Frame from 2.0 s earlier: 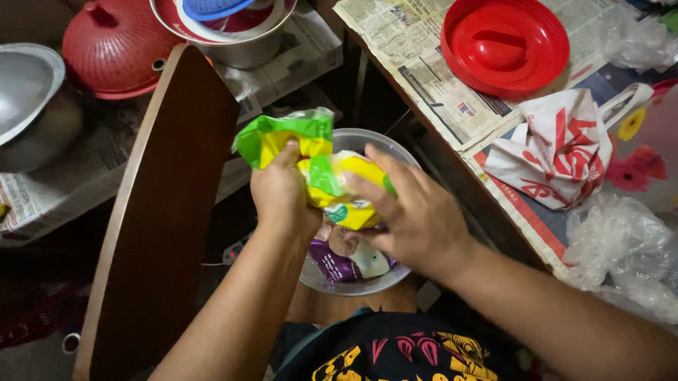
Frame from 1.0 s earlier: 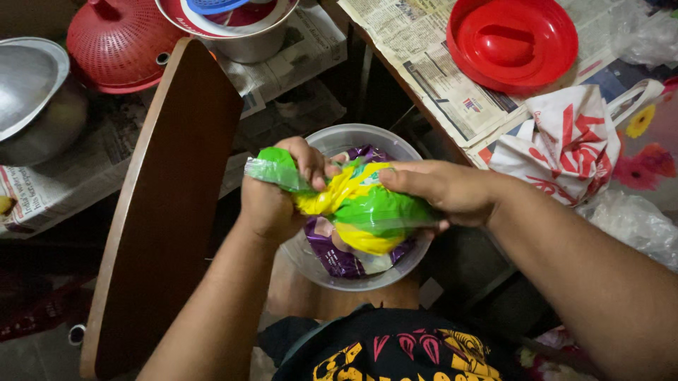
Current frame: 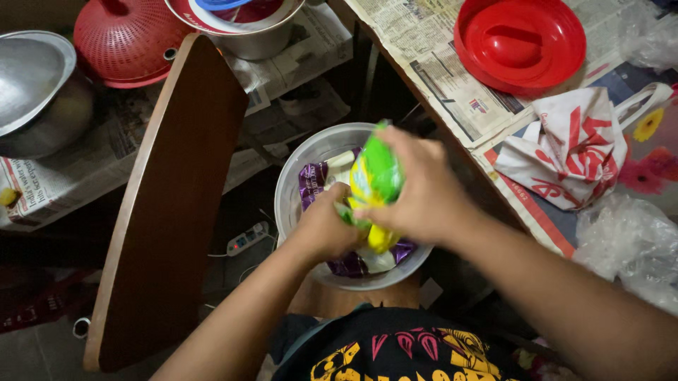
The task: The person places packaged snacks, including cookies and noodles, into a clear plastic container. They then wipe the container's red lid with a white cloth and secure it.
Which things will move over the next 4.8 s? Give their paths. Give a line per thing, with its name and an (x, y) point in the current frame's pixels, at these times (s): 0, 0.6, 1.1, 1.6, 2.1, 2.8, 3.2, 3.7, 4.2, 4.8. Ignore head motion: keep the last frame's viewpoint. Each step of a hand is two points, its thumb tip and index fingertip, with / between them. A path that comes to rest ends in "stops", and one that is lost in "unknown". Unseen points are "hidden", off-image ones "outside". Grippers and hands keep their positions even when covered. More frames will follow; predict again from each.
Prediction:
yellow and green snack packet: (375, 188) (381, 202) (382, 207) (378, 212) (355, 212) (361, 213) (371, 211) stops
purple cookie packet: (344, 212) (343, 213) (342, 216) (360, 194) stops
left hand: (365, 232)/(351, 192) (327, 231)/(326, 210) (325, 229)/(324, 203) (366, 210)/(367, 152) (329, 215)/(329, 183) (374, 247)/(371, 170) (384, 246)/(372, 161) (391, 245)/(375, 164) stops
right hand: (361, 216)/(379, 136) (388, 216)/(375, 160) (382, 217)/(366, 163) (382, 205)/(377, 155) (363, 235)/(355, 194) (373, 231)/(372, 212) (376, 301)/(404, 268) (413, 254)/(426, 237) (442, 197)/(445, 194) (483, 130)/(485, 91)

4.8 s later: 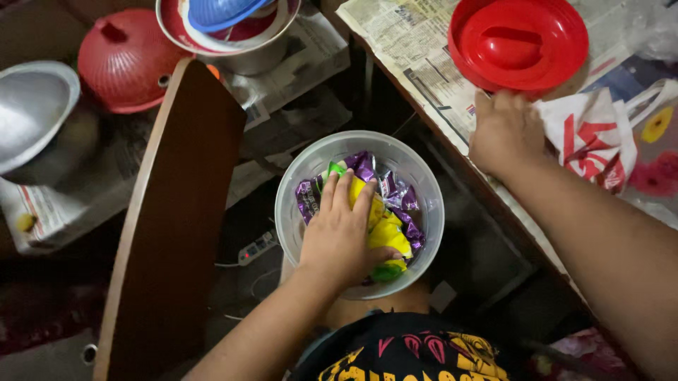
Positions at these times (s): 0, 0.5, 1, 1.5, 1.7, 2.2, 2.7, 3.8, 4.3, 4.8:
yellow and green snack packet: (373, 220) (379, 223) (376, 227) (373, 275) hidden hidden hidden (397, 210) (397, 200) (360, 252)
round red plastic lid: (518, 43) (503, 77) (516, 31) (396, 195) (394, 199) (368, 205) (372, 200) (426, 153) (429, 162) (399, 176)
left hand: (395, 258)/(372, 177) (398, 260)/(375, 179) (395, 257)/(369, 171) (317, 223)/(332, 190) (277, 194)/(258, 172) (289, 189)/(300, 184) (276, 183)/(293, 196) (418, 225)/(399, 165) (399, 211)/(392, 191) (378, 221)/(381, 187)
right hand: (484, 133)/(485, 94) (480, 131)/(477, 129) (505, 83)/(551, 48) (458, 176)/(439, 166) (451, 172)/(439, 161) (415, 171)/(418, 158) (431, 164)/(429, 151) (465, 163)/(440, 164) (460, 168)/(432, 171) (458, 165)/(441, 165)

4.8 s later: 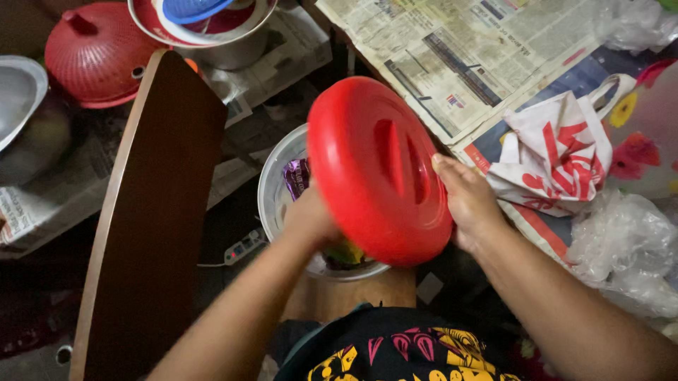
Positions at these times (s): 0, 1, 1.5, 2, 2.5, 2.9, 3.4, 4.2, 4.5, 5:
round red plastic lid: (381, 171) (342, 197) (338, 200) (338, 200) (338, 200) (338, 200) (338, 200) (338, 200) (330, 169) (333, 182)
white cloth bag with red print: (553, 151) (553, 151) (549, 152) (465, 142) (381, 154) (321, 147) (341, 137) (332, 188) (394, 108) (412, 112)
left hand: (362, 218)/(364, 183) (284, 178)/(272, 160) (390, 173)/(376, 111) (469, 180)/(427, 107) (381, 145)/(387, 145) (269, 116)/(256, 114) (286, 164)/(296, 136) (315, 218)/(316, 197) (254, 182)/(234, 180) (281, 191)/(268, 191)
right hand: (440, 159)/(424, 159) (432, 174)/(453, 140) (534, 204)/(537, 179) (493, 201)/(501, 167) (378, 208)/(402, 99) (353, 189)/(342, 135) (352, 184)/(341, 143) (348, 243)/(340, 177) (383, 140)/(412, 71) (404, 139)/(416, 100)

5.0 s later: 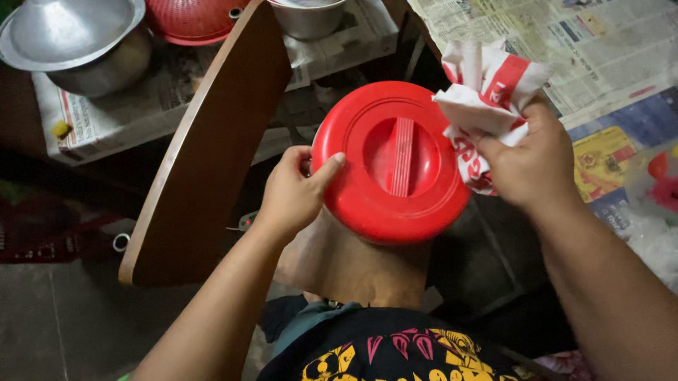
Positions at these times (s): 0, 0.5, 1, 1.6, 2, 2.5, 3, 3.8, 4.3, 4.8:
white cloth bag with red print: (487, 111) (498, 154) (501, 153) (497, 137) (388, 104) (376, 146) (455, 123) (327, 133) (415, 80) (534, 126)
left hand: (342, 158)/(324, 157) (337, 166)/(319, 145) (343, 149)/(321, 135) (337, 155)/(326, 155) (346, 168)/(320, 136) (345, 168)/(324, 138) (341, 167)/(323, 139) (346, 203)/(336, 165) (361, 200)/(318, 143) (331, 158)/(320, 143)
right hand: (473, 135)/(496, 99) (482, 149)/(482, 131) (471, 154)/(475, 132) (466, 144)/(484, 118) (391, 152)/(391, 123) (371, 185)/(375, 177) (468, 133)/(462, 133) (319, 182)/(309, 150) (410, 90)/(419, 82) (539, 95)/(515, 104)

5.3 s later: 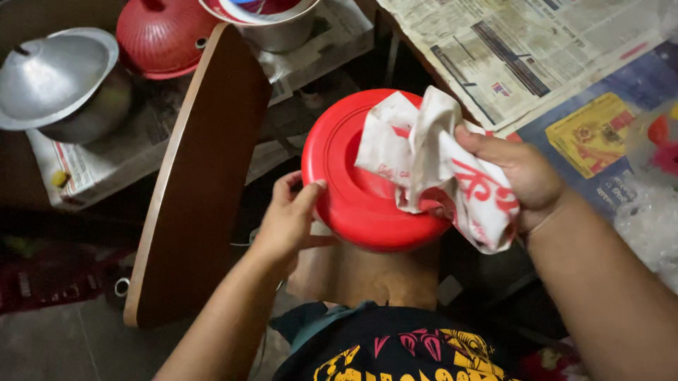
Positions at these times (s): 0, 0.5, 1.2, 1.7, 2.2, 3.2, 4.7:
round red plastic lid: (383, 169) (384, 175) (382, 172) (378, 175) (375, 178) (378, 184) (378, 178)
white cloth bag with red print: (440, 164) (330, 208) (450, 212) (431, 124) (380, 169) (409, 158) (444, 170)
left hand: (320, 182)/(310, 173) (281, 189)/(317, 188) (318, 181)/(315, 173) (322, 183)/(309, 174) (322, 190)/(303, 177) (323, 198)/(301, 179) (393, 173)/(385, 145)
right hand: (462, 129)/(421, 136) (334, 253)/(307, 228) (475, 246)/(462, 239) (438, 162)/(418, 143) (390, 213)/(360, 187) (417, 198)/(405, 199) (425, 150)/(408, 141)

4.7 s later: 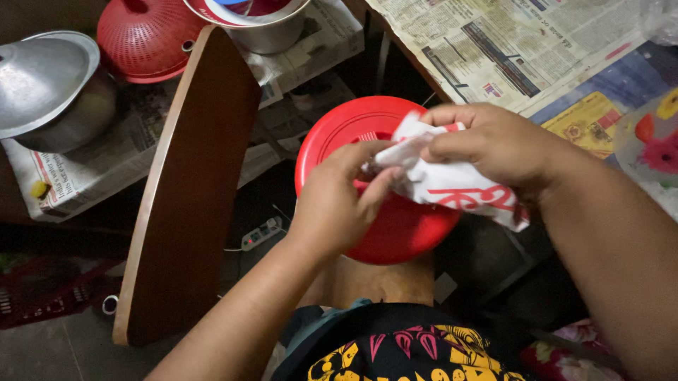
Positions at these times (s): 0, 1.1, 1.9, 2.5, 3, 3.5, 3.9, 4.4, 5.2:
white cloth bag with red print: (445, 171) (365, 153) (446, 123) (347, 127) (419, 108) (463, 110) (335, 182) (380, 175) (373, 188)
left hand: (395, 175)/(387, 146) (315, 158)/(310, 165) (319, 157)/(314, 163) (319, 159)/(322, 151) (316, 160)/(320, 154) (311, 156)/(317, 152) (291, 162)/(320, 171) (305, 159)/(313, 157) (311, 159)/(316, 156)
right hand: (426, 152)/(408, 142) (351, 190)/(345, 148) (421, 154)/(419, 132) (330, 169)/(317, 135) (400, 130)/(410, 96) (467, 126)/(471, 95) (319, 234)/(305, 202) (335, 249)/(354, 185) (359, 230)/(374, 200)

